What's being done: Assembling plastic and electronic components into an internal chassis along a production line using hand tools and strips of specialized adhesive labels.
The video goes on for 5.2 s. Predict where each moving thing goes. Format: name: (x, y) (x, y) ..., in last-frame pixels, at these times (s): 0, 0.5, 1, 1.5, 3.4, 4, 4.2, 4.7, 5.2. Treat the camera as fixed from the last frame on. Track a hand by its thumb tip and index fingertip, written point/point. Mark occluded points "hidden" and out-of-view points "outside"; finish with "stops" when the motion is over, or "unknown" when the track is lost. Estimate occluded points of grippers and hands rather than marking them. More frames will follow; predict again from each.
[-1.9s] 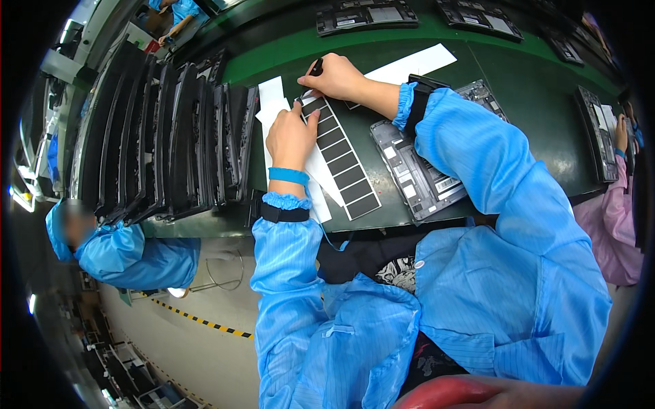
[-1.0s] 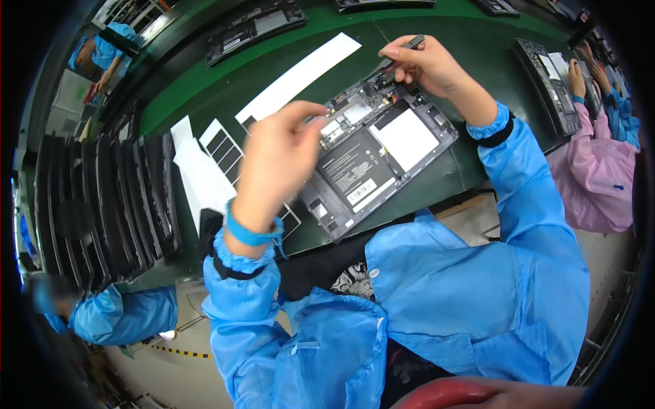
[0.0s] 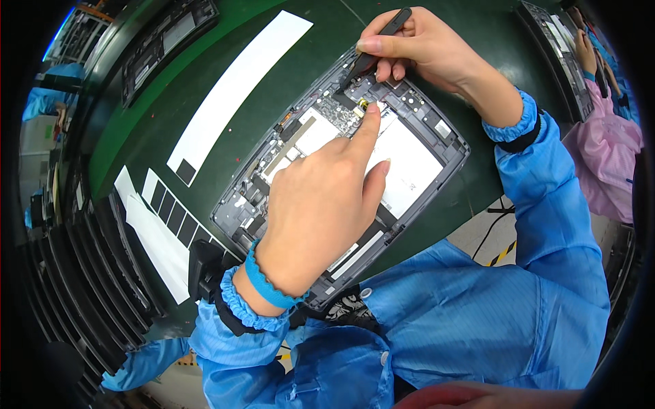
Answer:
black tweezers: (377, 45) (378, 43) (398, 13) hidden hidden hidden hidden hidden (201, 107)
open electronic chassis with battery: (343, 174) (343, 174) (343, 174) (346, 165) (67, 196) stops
open electronic chassis with battery: (166, 47) (166, 47) (166, 47) (166, 47) (142, 75) (231, 100) (285, 167) (303, 184) (303, 184)
left hand: (377, 168)/(370, 112) (371, 153)/(345, 105) (371, 143)/(336, 93) (294, 220)/(240, 190) (254, 259)/(215, 240) (223, 293)/(179, 279) (281, 274)/(238, 240) (197, 193)/(180, 178) (225, 181)/(201, 154)
right hand: (365, 46)/(361, 49) (361, 48)/(355, 52) (371, 11)/(361, 17) (415, 78)/(405, 52) (164, 35)/(167, 17) outside (372, 47)/(349, 16) (173, 88)/(181, 89) (188, 114)/(199, 111)

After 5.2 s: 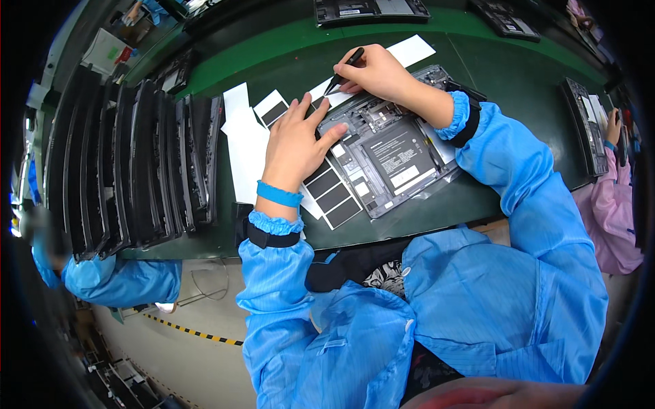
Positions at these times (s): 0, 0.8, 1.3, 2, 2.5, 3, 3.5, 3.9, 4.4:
black tweezers: (345, 70) (342, 71) (344, 72) (425, 66) (425, 69) (420, 70) (423, 71) (434, 66) (305, 76)
left hand: (344, 126)/(324, 103) (345, 125)/(325, 102) (345, 125)/(326, 102) (368, 80)/(355, 88) (386, 97)/(377, 103) (387, 94)/(376, 106) (391, 94)/(373, 107) (383, 90)/(365, 106) (303, 129)/(276, 121)
right hand: (336, 69)/(338, 72) (333, 73)/(337, 77) (333, 72)/(334, 73) (423, 61)/(415, 63) (419, 65)/(413, 65) (414, 69)/(409, 72) (415, 70)/(410, 74) (428, 60)/(422, 62) (291, 80)/(297, 84)

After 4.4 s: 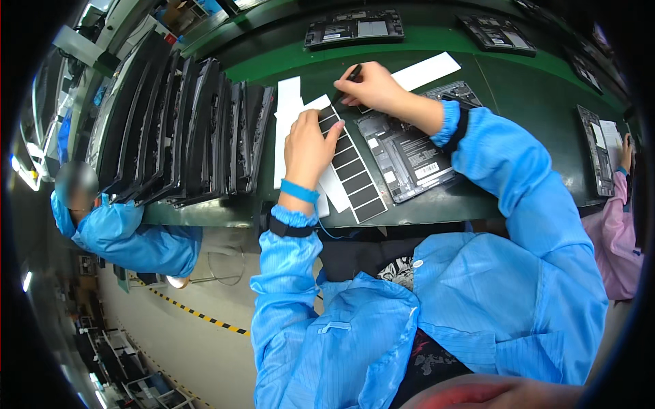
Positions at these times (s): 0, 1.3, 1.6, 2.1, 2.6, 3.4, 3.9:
black tweezers: (348, 80) (350, 77) (429, 82) (423, 95) (422, 96) (356, 80) (345, 91)
left hand: (342, 125)/(318, 116) (343, 136)/(321, 114) (362, 135)/(352, 100) (404, 178)/(404, 149) (412, 174)/(408, 141) (332, 117)/(316, 106) (341, 133)/(319, 114)
right hand: (336, 82)/(340, 86) (336, 79)/(336, 81) (420, 78)/(415, 81) (417, 92)/(409, 96) (416, 92)/(410, 95) (343, 85)/(347, 84) (336, 96)/(339, 95)

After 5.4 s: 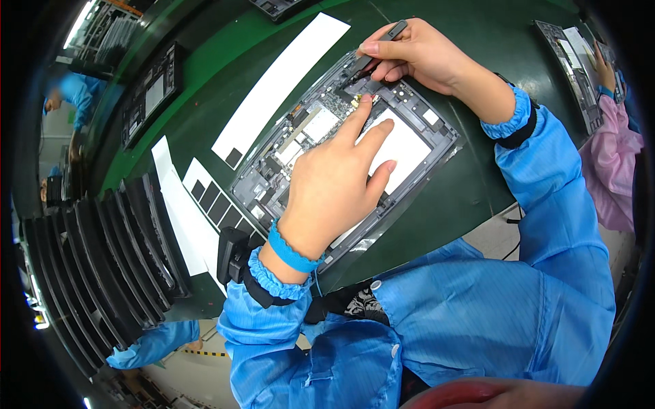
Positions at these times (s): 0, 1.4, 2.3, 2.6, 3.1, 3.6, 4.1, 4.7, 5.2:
black tweezers: (379, 47) hidden hidden hidden hidden hidden hidden (253, 99) (247, 85)
open electronic chassis with battery: (346, 158) (346, 158) outside (185, 49) (121, 142) stops
open electronic chassis with battery: (152, 94) (152, 94) (158, 87) (118, 66) (79, 119) (375, 150) (356, 184) stops
left hand: (386, 165)/(387, 130) (304, 237)/(272, 209) (165, 85)/(169, 88) (101, 95)/(108, 87) (114, 89)/(131, 75) (320, 288)/(304, 293) (236, 194)/(233, 170) (269, 174)/(253, 144) (267, 171)/(257, 144)
right hand: (366, 47)/(359, 51) (407, 62)/(401, 53) outside (210, 6)/outside outside (421, 51)/(403, 26) (237, 64)/(247, 70) (241, 112)/(252, 106) (234, 101)/(238, 101)

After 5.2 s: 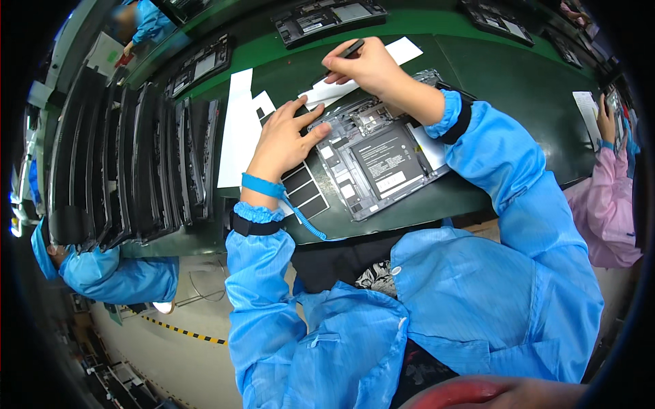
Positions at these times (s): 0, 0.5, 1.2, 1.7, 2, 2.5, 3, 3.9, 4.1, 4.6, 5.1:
black tweezers: (340, 58) (411, 64) (404, 65) (399, 69) (399, 72) (405, 68) (421, 53) (273, 83) (272, 83) (283, 67) (384, 89)
left hand: (327, 126)/(320, 109) (354, 93)/(345, 100) (374, 95)/(364, 104) (375, 97)/(364, 107) (376, 97)/(361, 107) (372, 101)/(345, 107) (305, 135)/(289, 122) (288, 138)/(256, 114) (288, 136)/(255, 112) (292, 136)/(258, 111) (367, 171)/(361, 143)
right hand: (329, 64)/(327, 67) (406, 62)/(408, 60) (398, 64)/(400, 67) (395, 67)/(398, 65) (395, 69)/(398, 66) (397, 70)/(396, 67) (419, 47)/(409, 48) (264, 89)/(270, 92) (263, 91)/(269, 91) (271, 70)/(271, 75) (379, 87)/(372, 90)

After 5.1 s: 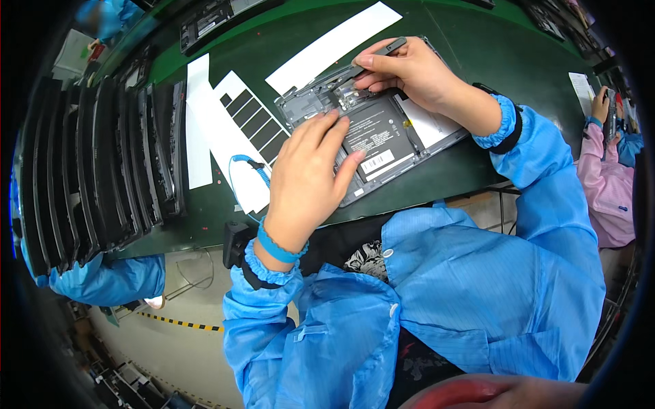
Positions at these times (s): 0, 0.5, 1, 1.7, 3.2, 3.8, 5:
black tweezers: (370, 58) (368, 60) (368, 54) (239, 61) (430, 40) (426, 43) hidden
open electronic chassis with battery: (374, 125) (374, 125) (374, 125) (374, 125) (374, 125) (374, 125) outside
left hand: (353, 152)/(344, 120) (355, 156)/(346, 123) (381, 151)/(352, 103) (258, 110)/(227, 94) (422, 132)/(423, 100) (418, 122)/(423, 90) (190, 21)/(189, 27)
right hand: (364, 56)/(356, 59) (361, 57)/(354, 59) (359, 53)/(350, 51) (232, 67)/(239, 63) (424, 39)/(415, 41) (422, 38)/(414, 40) outside

